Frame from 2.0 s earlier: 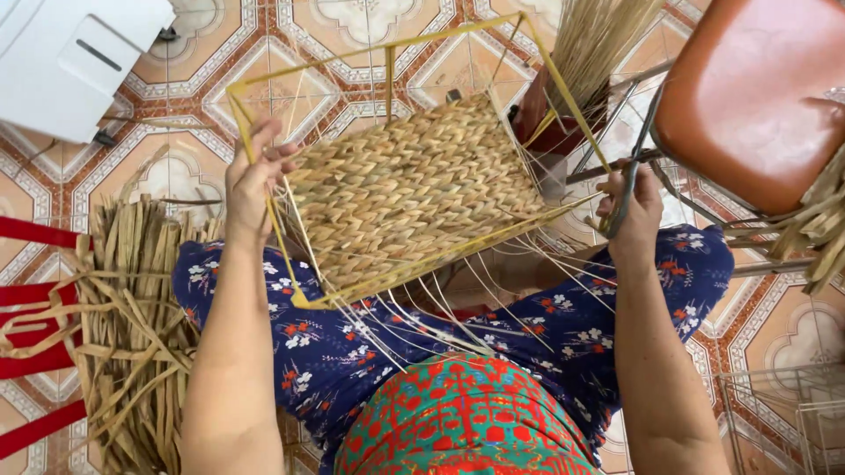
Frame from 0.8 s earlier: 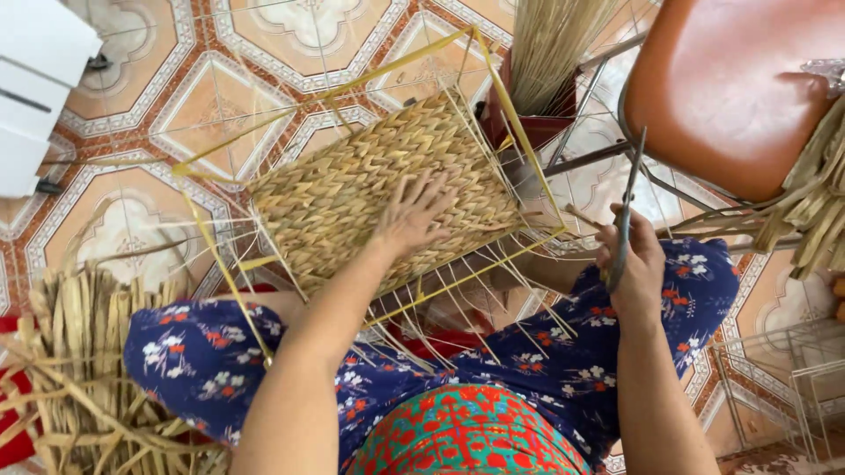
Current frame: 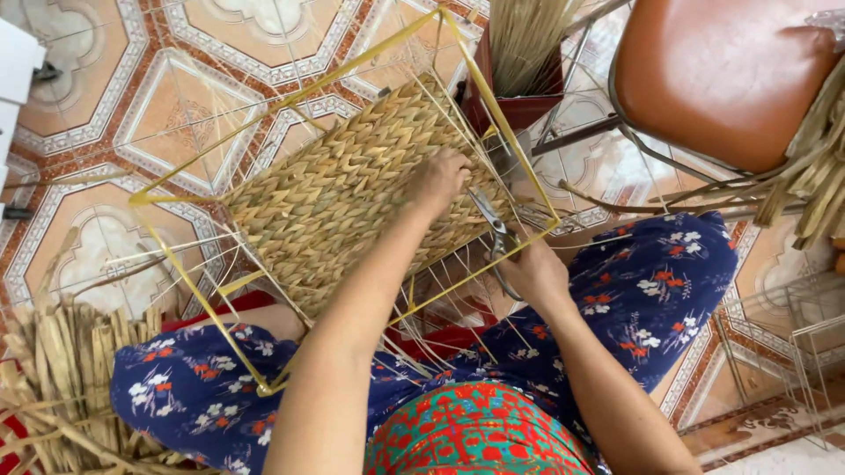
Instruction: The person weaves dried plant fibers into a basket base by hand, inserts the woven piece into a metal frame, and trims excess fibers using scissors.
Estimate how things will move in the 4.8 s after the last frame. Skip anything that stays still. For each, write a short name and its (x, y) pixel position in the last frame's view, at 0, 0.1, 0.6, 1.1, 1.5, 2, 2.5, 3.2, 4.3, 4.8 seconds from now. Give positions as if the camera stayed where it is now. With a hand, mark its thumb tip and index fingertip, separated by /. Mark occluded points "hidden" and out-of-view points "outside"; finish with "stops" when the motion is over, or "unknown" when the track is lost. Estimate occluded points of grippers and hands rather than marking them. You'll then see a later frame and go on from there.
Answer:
metal scissors with dark handles: (498, 230) (496, 231) (487, 207) (521, 235) (529, 242) (531, 238) (534, 243) (533, 243) stops
left hand: (470, 175)/(467, 169) (476, 180)/(463, 164) (473, 165)/(465, 161) (471, 171)/(462, 165) (485, 196)/(474, 192) (503, 193)/(489, 193) (499, 188)/(494, 191) (510, 204)/(526, 195) (530, 206)/(531, 195) (507, 195)/(511, 192)
right hand: (492, 254)/(510, 228) (489, 258)/(510, 230) (482, 238)/(499, 205) (512, 260)/(536, 236) (525, 279)/(547, 243) (525, 272)/(542, 241) (523, 271)/(548, 245) (523, 268)/(546, 244) (524, 270)/(547, 250) (522, 268)/(547, 243)

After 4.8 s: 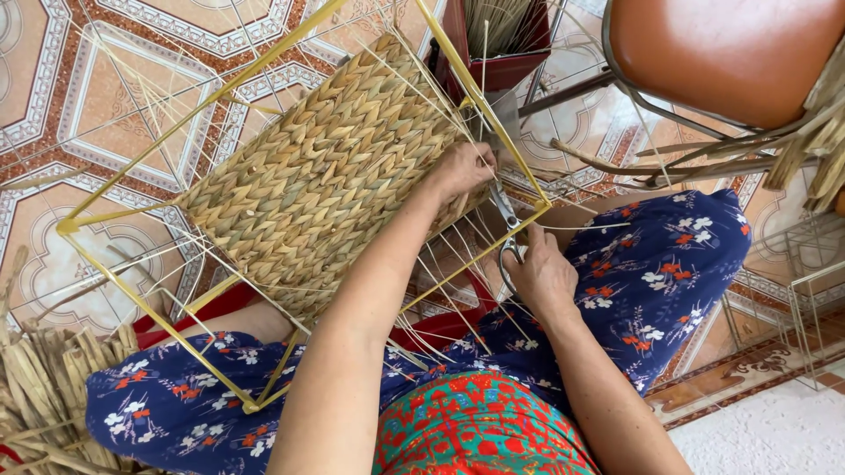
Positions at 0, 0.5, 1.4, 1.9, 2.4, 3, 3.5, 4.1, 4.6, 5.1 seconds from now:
metal scissors with dark handles: (511, 220) (511, 218) (433, 167) (430, 161) (424, 161) (445, 169) (418, 178) (456, 167) (453, 174) (445, 169)
left hand: (486, 174)/(490, 170) (489, 174)/(489, 171) (394, 111)/(384, 108) (395, 110)/(390, 112) (398, 111)/(393, 117) (398, 147)/(389, 143) (380, 145)/(374, 143) (379, 149)/(374, 150) (406, 129)/(400, 130) (411, 118)/(404, 123)
right hand: (504, 254)/(529, 225) (507, 251)/(526, 227) (432, 204)/(448, 165) (432, 200)/(443, 157) (432, 196)/(435, 157) (444, 206)/(458, 169) (428, 213)/(430, 172) (455, 201)/(467, 165) (454, 208)/(465, 169) (450, 204)/(455, 167)

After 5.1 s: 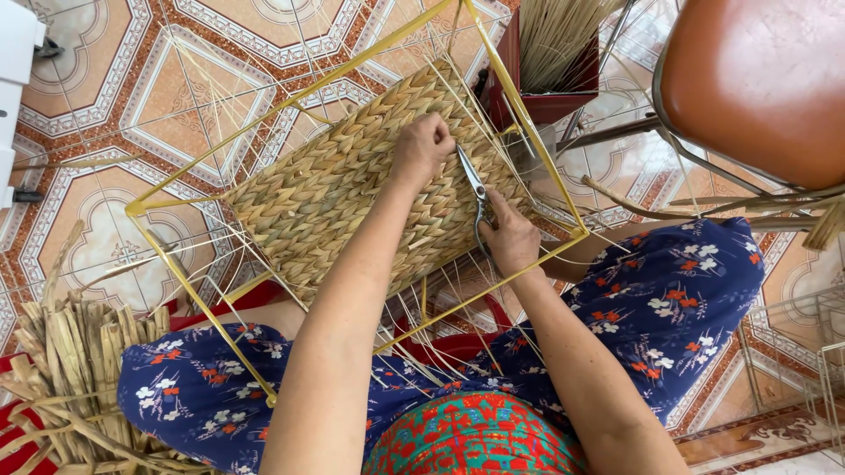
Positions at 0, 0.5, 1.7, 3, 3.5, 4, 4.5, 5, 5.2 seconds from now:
metal scissors with dark handles: (479, 191) (470, 200) (494, 206) (421, 172) (395, 166) (378, 173) (368, 171) stops
left hand: (452, 139)/(444, 143) (402, 182)/(399, 177) (435, 161)/(423, 153) (374, 131)/(363, 133) (358, 131)/(355, 135) (292, 138)/(287, 136) (326, 142)/(319, 140) (324, 144)/(317, 146) (322, 153)/(318, 149)
right hand: (480, 226)/(489, 191) (477, 233)/(485, 194) (489, 230)/(504, 203) (429, 205)/(432, 163) (412, 200)/(404, 156) (395, 205)/(381, 157) (388, 205)/(374, 158) (378, 207)/(368, 160) (379, 209)/(370, 163)

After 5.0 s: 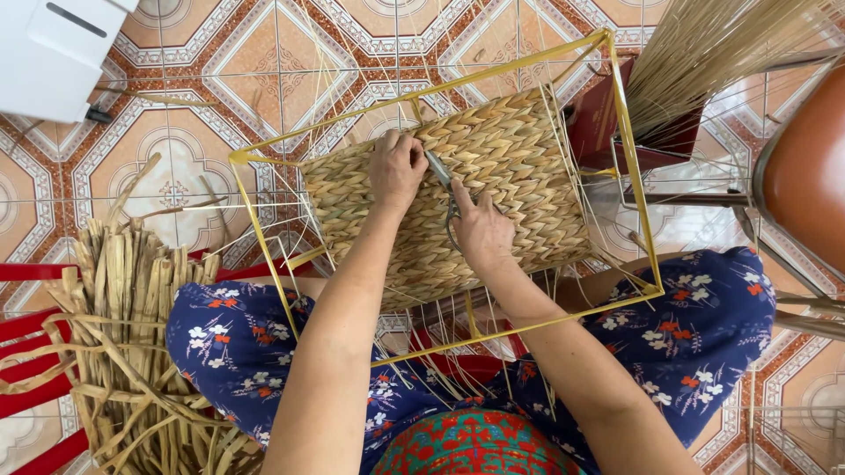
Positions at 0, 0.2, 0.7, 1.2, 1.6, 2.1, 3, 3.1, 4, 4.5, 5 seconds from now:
metal scissors with dark handles: (450, 186) (452, 186) (519, 207) (492, 213) (487, 212) (501, 213) (493, 210) (491, 209) (487, 209) (482, 218) (474, 215)
left hand: (422, 152)/(416, 152) (416, 159)/(414, 155) (414, 176)/(428, 156) (455, 172)/(439, 173) (463, 168)/(451, 170) (460, 166)/(454, 167) (460, 167)/(452, 168) (461, 168)/(452, 170) (451, 178)/(445, 177) (416, 184)/(418, 174) (438, 186)/(432, 184)
right hand: (455, 224)/(459, 177) (455, 225)/(461, 180) (513, 239)/(532, 207) (497, 251)/(503, 208) (494, 246)/(500, 207) (505, 246)/(517, 208) (497, 246)/(506, 204) (497, 243)/(504, 202) (498, 244)/(499, 201) (495, 249)/(494, 210) (486, 248)/(485, 204)

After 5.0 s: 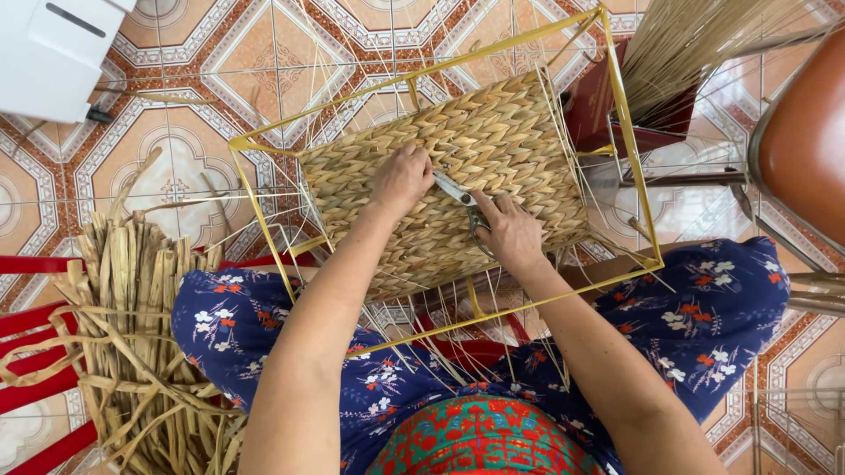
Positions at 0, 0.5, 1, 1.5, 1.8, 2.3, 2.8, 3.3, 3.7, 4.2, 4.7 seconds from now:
yellow metal basket frame with woven fiber base: (445, 185) (445, 185) (438, 188) (407, 169) (478, 257) (471, 259) (470, 253) (475, 223) (475, 221) (483, 242) (494, 273)
metal scissors with dark handles: (466, 199) (488, 200) (575, 216) (652, 237) outside (672, 311) (532, 296) (520, 282) (518, 269) (526, 288) (545, 331)
left hand: (429, 172)/(423, 170) (373, 158)/(366, 158) (315, 251)/(288, 220) (170, 281)/(113, 240) outside (258, 216)/(244, 149) (209, 239)/(225, 238) (320, 375)/(325, 360) (409, 368)/(395, 328) (333, 409)/(347, 364) (236, 376)/(247, 352)
right hand: (479, 232)/(476, 188) (490, 227)/(501, 196) (553, 234)/(592, 201) (618, 261)/(706, 207) (762, 388)/outside (644, 334)/(698, 264) (543, 336)/(545, 287) (515, 325)/(536, 275) (512, 314)/(546, 271) (527, 336)/(555, 295) (556, 376)/(560, 321)

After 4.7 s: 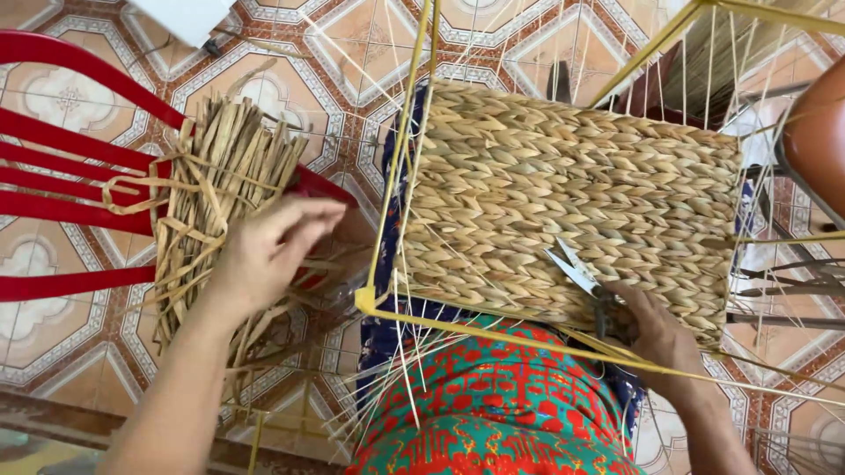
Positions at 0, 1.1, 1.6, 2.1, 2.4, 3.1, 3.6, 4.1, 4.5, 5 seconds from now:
yellow metal basket frame with woven fiber base: (568, 211) (561, 179) stops
metal scissors with dark handles: (597, 290) (505, 245) (484, 241) (512, 261) (507, 268) (487, 272) (504, 255) (501, 251) (516, 258) (514, 231)
left hand: (324, 224)/(338, 208) (429, 223)/(424, 212) (426, 215)/(423, 206) (432, 274)/(431, 239) (420, 266)/(415, 254) (416, 244)/(410, 232) (435, 224)/(429, 214) (431, 217)/(426, 215) (432, 210)/(425, 206) (444, 195)/(439, 189)
right hand: (599, 336)/(614, 283) (535, 287)/(510, 227) (513, 282)/(491, 227) (549, 295)/(511, 237) (546, 303)/(508, 243) (523, 309)/(488, 254) (535, 295)/(504, 238) (526, 294)/(500, 234) (544, 297)/(517, 240) (539, 275)/(520, 215)

